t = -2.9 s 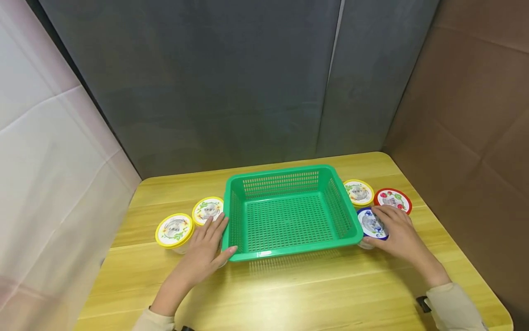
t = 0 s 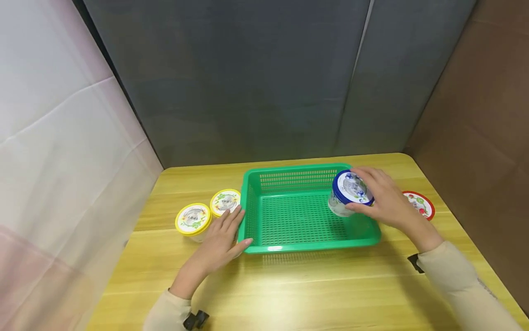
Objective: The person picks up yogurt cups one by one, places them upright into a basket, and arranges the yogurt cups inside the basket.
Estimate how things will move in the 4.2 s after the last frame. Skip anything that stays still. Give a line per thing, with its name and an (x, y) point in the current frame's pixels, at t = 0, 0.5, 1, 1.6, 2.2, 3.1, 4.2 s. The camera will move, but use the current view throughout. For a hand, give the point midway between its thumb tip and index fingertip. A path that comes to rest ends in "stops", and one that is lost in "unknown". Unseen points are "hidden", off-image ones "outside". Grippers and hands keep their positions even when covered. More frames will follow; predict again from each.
yogurt cup with blue lid: (350, 192) (313, 200) (289, 210) (273, 218) (269, 223) stops
right hand: (336, 188) (296, 197) (271, 207) (256, 217) (252, 223) (250, 226) (255, 221)

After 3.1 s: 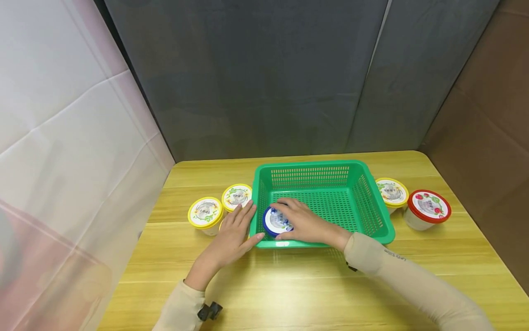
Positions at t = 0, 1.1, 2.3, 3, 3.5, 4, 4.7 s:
right hand: (261, 221) (266, 217) (324, 182) (358, 177) (368, 177) (394, 182) (411, 195)

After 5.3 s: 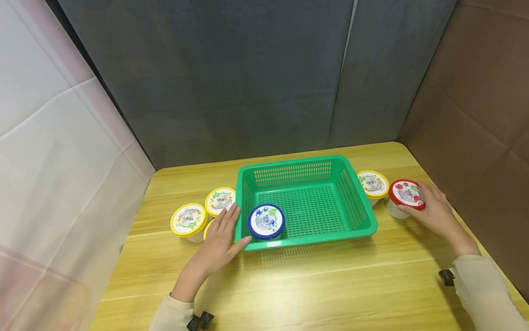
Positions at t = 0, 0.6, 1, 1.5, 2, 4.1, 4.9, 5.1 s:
yogurt cup with red lid: (406, 198) (406, 198) (407, 198) (410, 194) (412, 191) (379, 166) (337, 174) (330, 178)
right hand: (394, 192) (396, 193) (397, 193) (402, 188) (405, 184) (371, 161) (331, 171) (321, 175)

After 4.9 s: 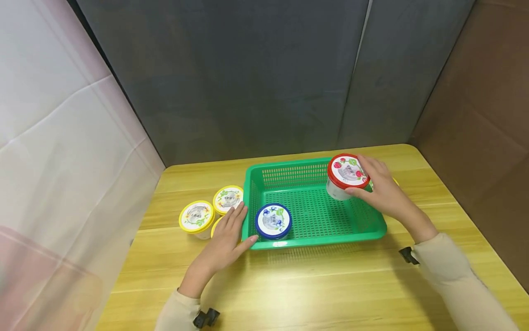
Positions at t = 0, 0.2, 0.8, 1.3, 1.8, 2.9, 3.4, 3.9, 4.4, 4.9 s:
yogurt cup with red lid: (346, 176) (338, 180) (320, 196) (314, 205) (312, 211) (311, 216) stops
right hand: (339, 172) (330, 176) (310, 192) (304, 201) (302, 207) (300, 211) stops

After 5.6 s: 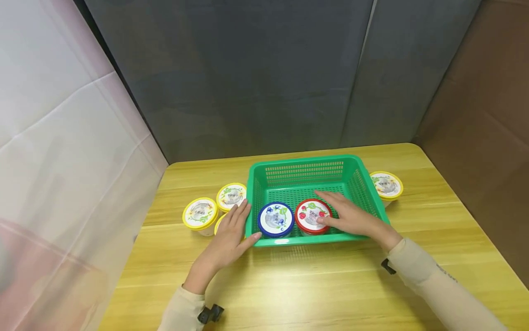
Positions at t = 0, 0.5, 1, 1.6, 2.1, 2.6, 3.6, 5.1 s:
yogurt cup with yellow lid: (385, 188) (385, 188) (385, 188) (385, 188) (385, 188) (386, 186) (386, 186) (398, 170)
right hand: (304, 205) (320, 192) (344, 179) (364, 173) (373, 176) (374, 182) (374, 185) (389, 165)

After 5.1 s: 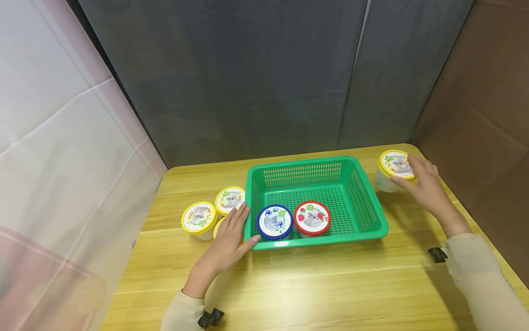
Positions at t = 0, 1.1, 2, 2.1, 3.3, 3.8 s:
yogurt cup with yellow lid: (394, 170) (365, 167) (354, 190) (353, 193) (351, 212) (351, 215)
right hand: (387, 166) (357, 165) (345, 186) (345, 189) (341, 206) (341, 210)

